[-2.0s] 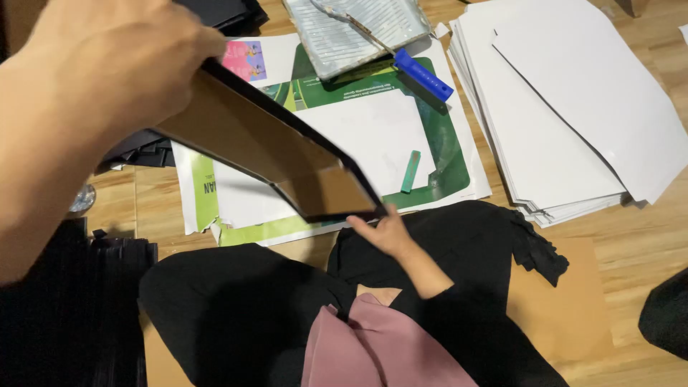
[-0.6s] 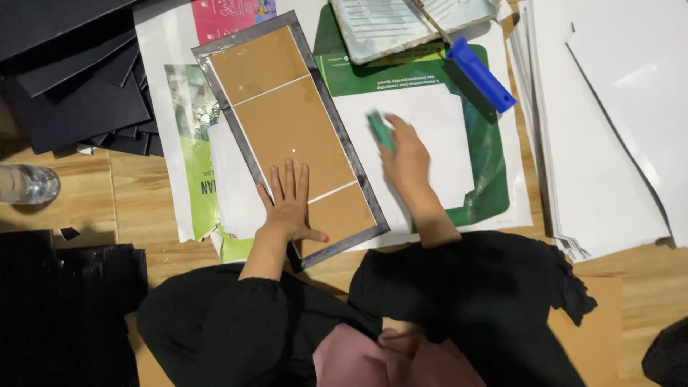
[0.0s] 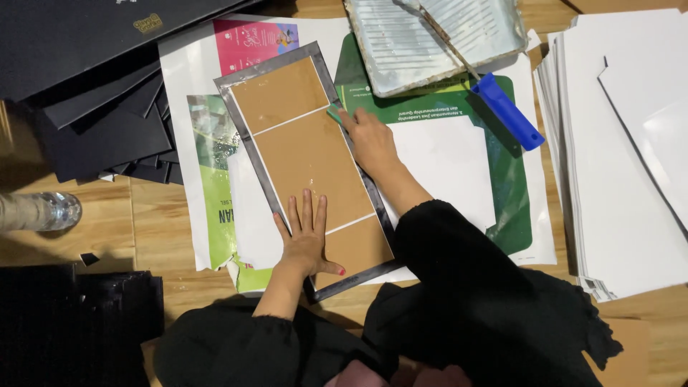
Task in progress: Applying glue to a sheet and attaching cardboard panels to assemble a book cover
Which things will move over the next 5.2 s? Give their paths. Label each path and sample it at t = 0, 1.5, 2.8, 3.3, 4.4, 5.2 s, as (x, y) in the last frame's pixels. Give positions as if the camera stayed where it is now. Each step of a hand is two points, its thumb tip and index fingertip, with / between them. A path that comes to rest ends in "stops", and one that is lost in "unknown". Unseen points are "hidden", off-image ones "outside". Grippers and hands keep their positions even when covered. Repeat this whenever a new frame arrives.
black-edged cardboard book cover: (308, 172) (308, 172) (329, 205) (369, 271) outside outside
small green scraper: (338, 116) (459, 225) (466, 194) stops
white paper sheet with notched corners: (652, 134) (652, 134) (652, 134) (652, 134) (652, 134) outside
left hand: (345, 276)/(322, 198) (350, 250)/(294, 196) (303, 247)/(299, 243) (321, 251)/(339, 232) (86, 119)/(67, 96) (251, 249)/(245, 214)
right hand: (354, 135)/(340, 116) (453, 244)/(464, 230) (430, 245)/(441, 230) (483, 252)/(473, 235) (405, 36)/outside (675, 178)/(683, 152)

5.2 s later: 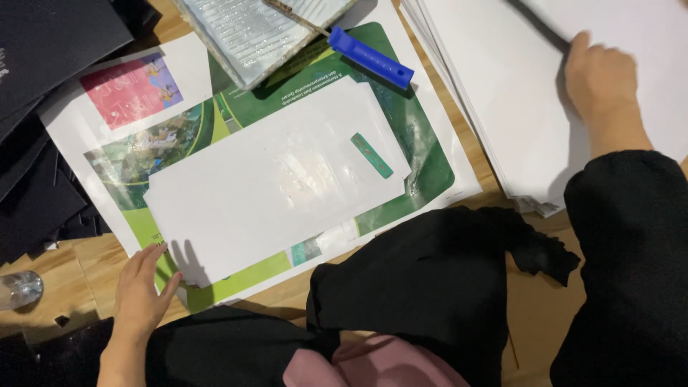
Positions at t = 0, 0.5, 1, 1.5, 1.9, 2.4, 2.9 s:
small green scraper: (372, 156) (372, 156) (372, 156) (420, 139) (427, 153) stops
white paper sheet with notched corners: (634, 38) (244, 118) (242, 205) (269, 189) stops
left hand: (179, 276)/(164, 245) (66, 262)/(158, 224) (165, 257)/(147, 252) (164, 261)/(150, 249) (174, 257)/(163, 247) (177, 254)/(152, 248) (253, 266)/(232, 224)
right hand: (588, 65)/(589, 34) (233, 192)/(226, 176) (334, 185)/(317, 161) (444, 145)/(448, 124) (380, 172)/(400, 139) (372, 90)/(382, 54) (340, 74)/(337, 34)

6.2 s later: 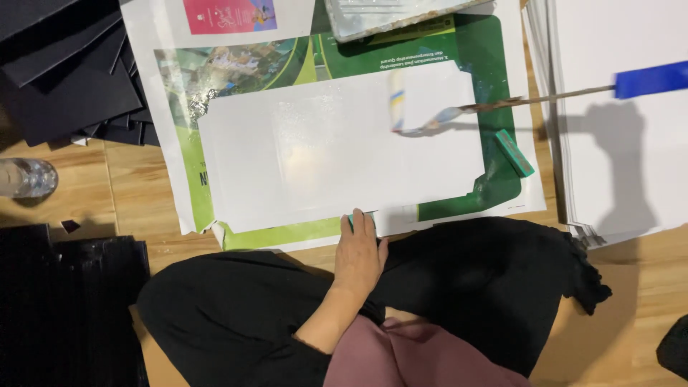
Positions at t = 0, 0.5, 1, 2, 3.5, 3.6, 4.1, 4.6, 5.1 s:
blue-handled glue roller: hidden (359, 102) (550, 101) (600, 126) (453, 164) (349, 170) (442, 175) (553, 178) (476, 187)
left hand: (386, 238)/(365, 215) (382, 240)/(367, 213) (383, 240)/(365, 212) (382, 241)/(364, 225) (385, 247)/(366, 226) (382, 249)/(365, 226) (385, 255)/(362, 234) (181, 238)/(183, 222) (147, 182)/(149, 177)

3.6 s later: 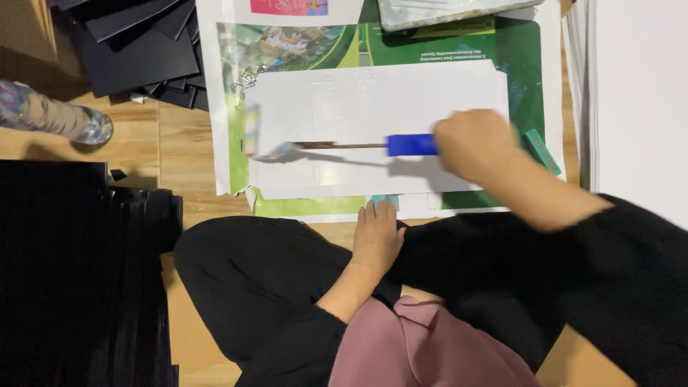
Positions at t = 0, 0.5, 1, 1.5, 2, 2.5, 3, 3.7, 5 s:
blue-handled glue roller: (384, 145) (472, 159) (578, 182) (502, 179) (638, 192) (663, 198) (686, 203) (678, 154) (466, 80)
left hand: (403, 231)/(389, 206) (406, 236)/(386, 212) (227, 185)/(229, 172) (198, 136)/(198, 134) (202, 133)/(211, 125) (199, 136)/(201, 129) (202, 134)/(205, 126) (200, 139)/(207, 128) (193, 136)/(201, 127)
right hand: (450, 148)/(455, 149) (543, 153)/(548, 150) (659, 181)/(658, 177) (578, 177)/(577, 176) outside unknown

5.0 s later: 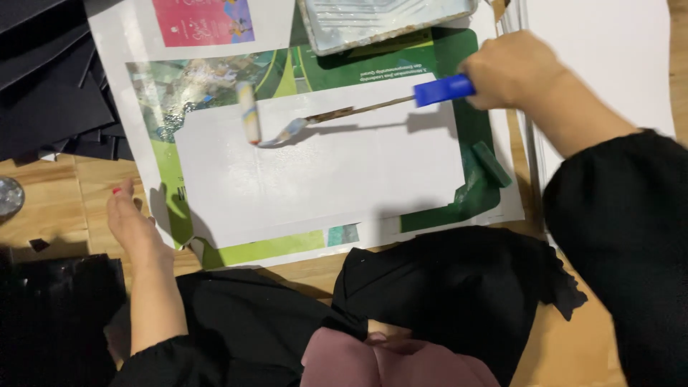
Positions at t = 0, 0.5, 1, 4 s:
blue-handled glue roller: (412, 98) (627, 122) (515, 108) (517, 185)
left hand: (119, 195)/(130, 180) (125, 185)/(130, 174) (123, 184)/(128, 176) (183, 175)/(134, 154)
right hand: (478, 92)/(488, 94) (680, 121)/(679, 111) (595, 111)/(603, 104) (600, 183)/(608, 176)

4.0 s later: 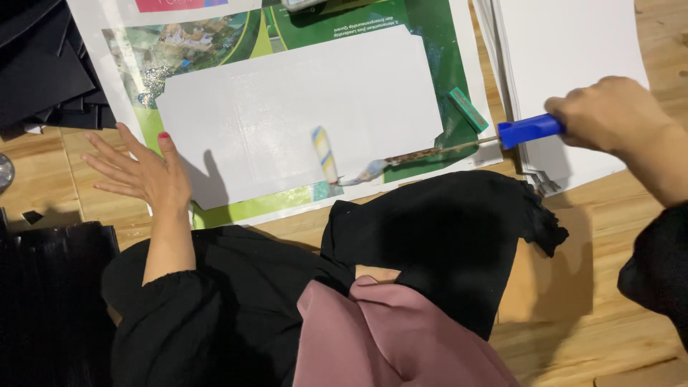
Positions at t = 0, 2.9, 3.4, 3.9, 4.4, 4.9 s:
blue-handled glue roller: (496, 139) hidden outside stops
brown cardboard panel: (550, 279) (550, 279) (550, 279) (573, 280) outside (658, 176)
black cloth rag: (545, 226) (545, 226) (545, 226) (545, 226) (647, 215) (479, 150)
left hand: (161, 137)/(113, 122) (177, 148)/(134, 134) (149, 142)/(169, 160) (168, 146)/(171, 153) (171, 150)/(177, 150) (349, 169)/(376, 184)

